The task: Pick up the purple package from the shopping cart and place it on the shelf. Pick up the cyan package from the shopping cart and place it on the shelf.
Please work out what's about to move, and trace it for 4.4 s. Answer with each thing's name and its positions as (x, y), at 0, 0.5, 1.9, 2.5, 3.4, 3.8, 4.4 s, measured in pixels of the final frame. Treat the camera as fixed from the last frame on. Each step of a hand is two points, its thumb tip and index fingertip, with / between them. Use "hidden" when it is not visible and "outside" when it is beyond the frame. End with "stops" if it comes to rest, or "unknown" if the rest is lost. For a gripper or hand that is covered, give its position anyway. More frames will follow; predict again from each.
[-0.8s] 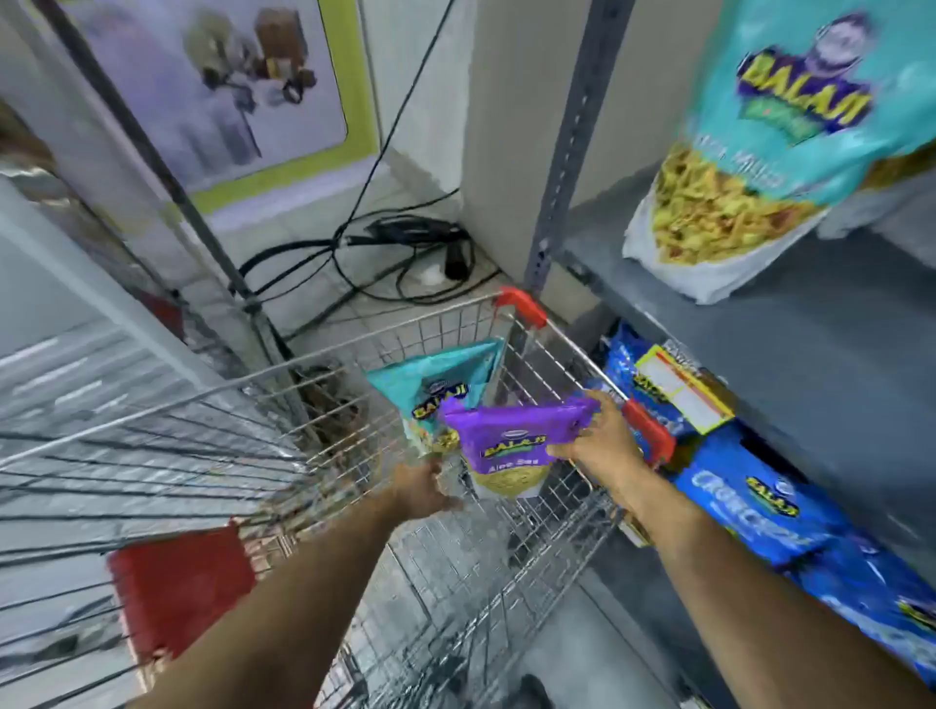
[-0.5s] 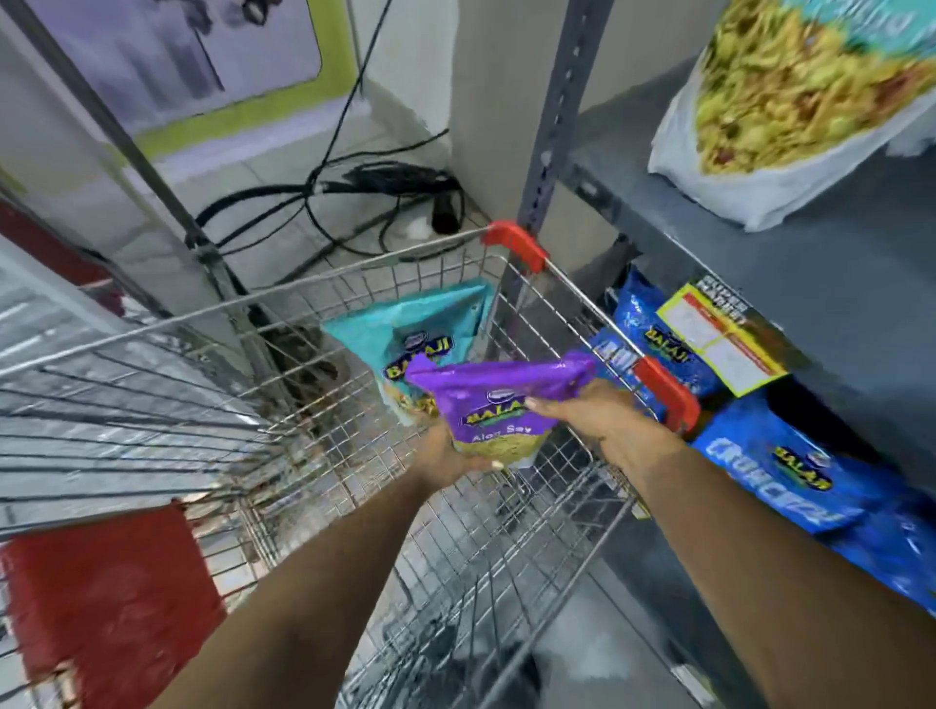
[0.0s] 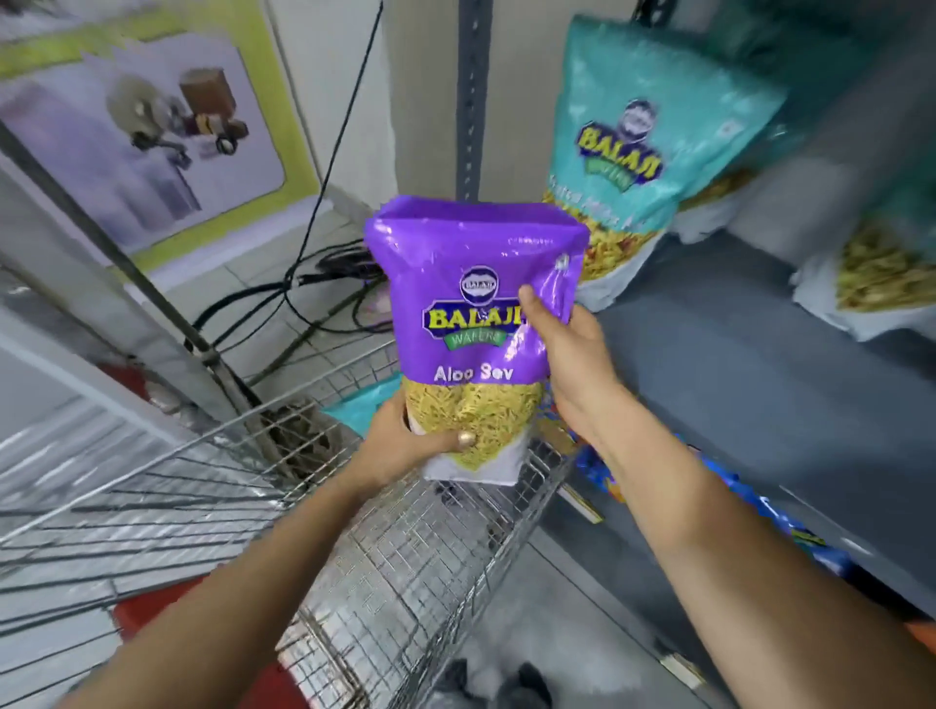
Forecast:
purple Balaji Aloo Sev package: (472, 339) (921, 373) hidden hidden outside stops
cyan Balaji Khatta Mitha package: (363, 408) (363, 408) (363, 408) (395, 427) (739, 279) (859, 272) (854, 277)
left hand: (468, 449)/(450, 405) (871, 515)/(817, 443) (447, 426)/(453, 419) (408, 476)/(377, 439) (639, 378)/(629, 311) (729, 351)/(736, 299) (627, 311)/(592, 288)
right hand: (514, 294)/(511, 290) outside (522, 387)/(543, 363) (408, 398)/(413, 382) (897, 158)/outside outside (779, 376)/(827, 331)

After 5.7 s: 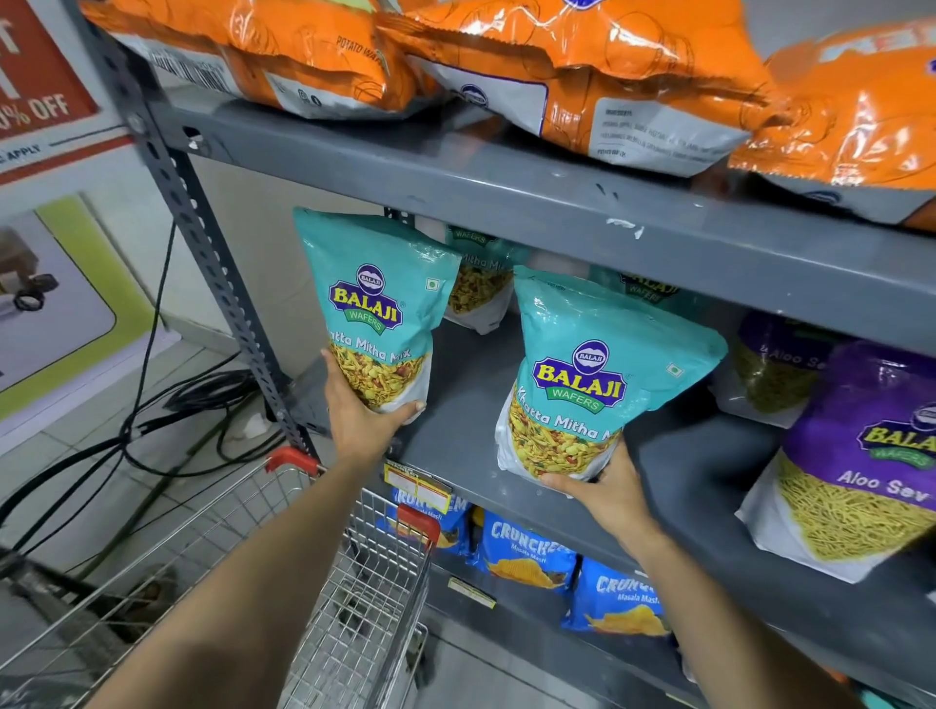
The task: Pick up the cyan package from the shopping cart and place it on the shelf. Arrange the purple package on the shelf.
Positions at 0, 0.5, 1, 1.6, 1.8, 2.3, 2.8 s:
purple Balaji Aloo Sev package: (863, 465) (863, 465) (863, 465) (822, 466) (802, 464) (805, 465) (815, 467)
left hand: (423, 404)/(327, 349) (420, 429)/(390, 407) (807, 561)/(751, 489) (807, 557)/(751, 482) (790, 560)/(735, 480) (795, 570)/(741, 491) (804, 575)/(740, 488)
right hand: (540, 482)/(588, 423) (581, 504)/(624, 442) (882, 592)/(915, 606) outside outside outside outside

